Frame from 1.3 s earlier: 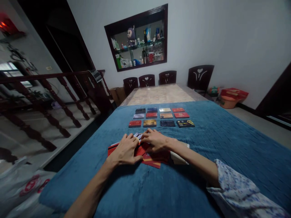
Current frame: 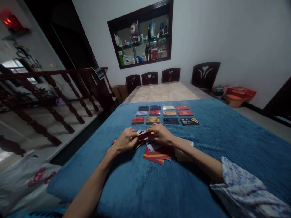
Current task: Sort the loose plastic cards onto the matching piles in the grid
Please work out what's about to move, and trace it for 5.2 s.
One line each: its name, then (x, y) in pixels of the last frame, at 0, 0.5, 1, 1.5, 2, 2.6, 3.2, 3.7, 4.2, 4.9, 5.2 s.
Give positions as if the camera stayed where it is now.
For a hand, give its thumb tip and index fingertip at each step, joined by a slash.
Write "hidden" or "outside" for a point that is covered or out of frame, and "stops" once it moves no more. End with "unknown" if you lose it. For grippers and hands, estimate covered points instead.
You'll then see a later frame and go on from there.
red plastic card: (143, 136) (143, 131) (143, 132) (145, 131) (145, 134) (144, 132) (146, 129) (149, 118) (154, 111) stops
left hand: (137, 137)/(138, 143) (137, 134)/(139, 134) (141, 136)/(143, 134) (136, 132)/(138, 124) (139, 137)/(144, 131) (138, 136)/(142, 129) (141, 134)/(144, 124) (144, 123)/(147, 117) (148, 115)/(150, 112) (148, 115)/(151, 114) (149, 116)/(151, 114)
right hand: (149, 135)/(148, 136) (148, 131)/(147, 130) (149, 133)/(146, 134) (152, 130)/(148, 129) (151, 131)/(146, 129) (151, 137)/(146, 127) (152, 133)/(150, 123) (156, 122)/(155, 116) (159, 115)/(159, 112) stops

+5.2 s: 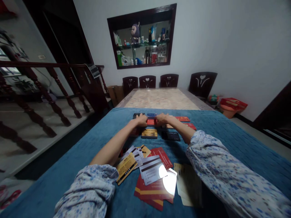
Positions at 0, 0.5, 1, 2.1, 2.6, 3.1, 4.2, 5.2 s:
yellow plastic card: (126, 168) (126, 168) (126, 168) (125, 173) (126, 171) (128, 168) (126, 154) (128, 147)
left hand: (145, 126)/(147, 124) (145, 126)/(147, 124) (143, 124)/(146, 120) (122, 157)/(121, 163) (128, 166)/(120, 170) (126, 174)/(127, 168) (118, 156)/(125, 152) (120, 148)/(126, 144)
right hand: (158, 127)/(155, 123) (158, 126)/(156, 123) (159, 125)/(157, 119) (136, 168)/(127, 158) (136, 168)/(131, 162) (135, 170)/(135, 163) (139, 150)/(132, 147) (137, 145)/(131, 139)

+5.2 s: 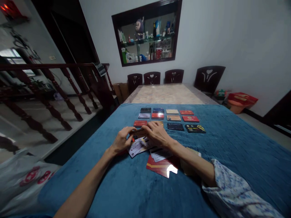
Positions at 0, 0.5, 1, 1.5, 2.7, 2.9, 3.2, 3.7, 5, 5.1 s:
yellow plastic card: (139, 133) (142, 128) (152, 125) (168, 116) (175, 115) stops
left hand: (132, 135)/(136, 132) (136, 134)/(138, 124) (144, 130)/(147, 119) (160, 122)/(162, 113) (168, 119)/(169, 117) (168, 120)/(169, 118) (167, 120)/(168, 119) (167, 119)/(169, 117) (157, 151)/(158, 149) (159, 156)/(159, 151)
right hand: (146, 132)/(141, 128) (149, 128)/(145, 122) (157, 126)/(154, 119) (172, 120)/(170, 113) (181, 118)/(179, 118) (180, 119)/(179, 118) (180, 119)/(178, 118) (179, 119)/(177, 118) (169, 151)/(164, 145) (169, 155)/(163, 147)

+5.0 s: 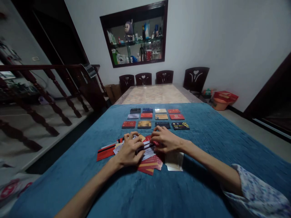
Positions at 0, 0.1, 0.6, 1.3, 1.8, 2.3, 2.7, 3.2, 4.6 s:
pale lavender plastic card: (148, 148) (147, 148) (148, 148) (147, 146) (148, 145) (147, 139) (149, 136) (147, 140) (147, 141)
left hand: (144, 150)/(145, 149) (145, 155)/(146, 151) (144, 158)/(146, 150) (143, 152)/(144, 153) (141, 145)/(143, 148) (140, 144)/(143, 147) (141, 144)/(144, 143) (143, 144)/(146, 139) (139, 146)/(143, 137)
right hand: (155, 150)/(151, 145) (155, 154)/(150, 146) (156, 152)/(149, 147) (154, 149)/(151, 148) (155, 144)/(152, 144) (153, 136)/(152, 136) (152, 132)/(150, 131) (148, 139)/(146, 139) (157, 145)/(148, 135)

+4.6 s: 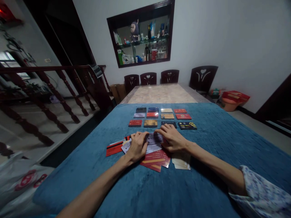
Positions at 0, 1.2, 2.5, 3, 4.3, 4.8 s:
pale lavender plastic card: (154, 139) (152, 138) (139, 122) (138, 114) stops
left hand: (145, 143)/(150, 135) (147, 144)/(149, 134) (135, 127)/(138, 122) (133, 119)/(137, 116) stops
right hand: (164, 143)/(155, 133) (159, 144)/(155, 133) (146, 128)/(146, 121) (144, 119)/(144, 116) stops

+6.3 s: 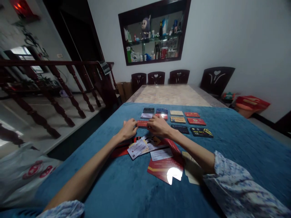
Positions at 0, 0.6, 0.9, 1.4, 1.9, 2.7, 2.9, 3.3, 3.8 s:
pale lavender plastic card: (137, 148) (137, 148) (137, 149) (140, 146) (140, 143) (139, 141) (139, 141) (140, 140) (141, 138)
left hand: (136, 127)/(137, 129) (132, 138)/(136, 141) (132, 140)/(137, 143) (136, 143)/(137, 144) (136, 147)/(138, 141) (134, 138)/(137, 137) (135, 137)/(137, 136) (135, 138)/(137, 137) (135, 144)/(139, 135)
right hand: (148, 128)/(149, 129) (144, 151)/(137, 142) (143, 152)/(138, 145) (144, 149)/(139, 141) (145, 148)/(141, 138) (145, 146)/(141, 136) (145, 146)/(141, 134) (145, 145)/(142, 133) (145, 143)/(145, 133)

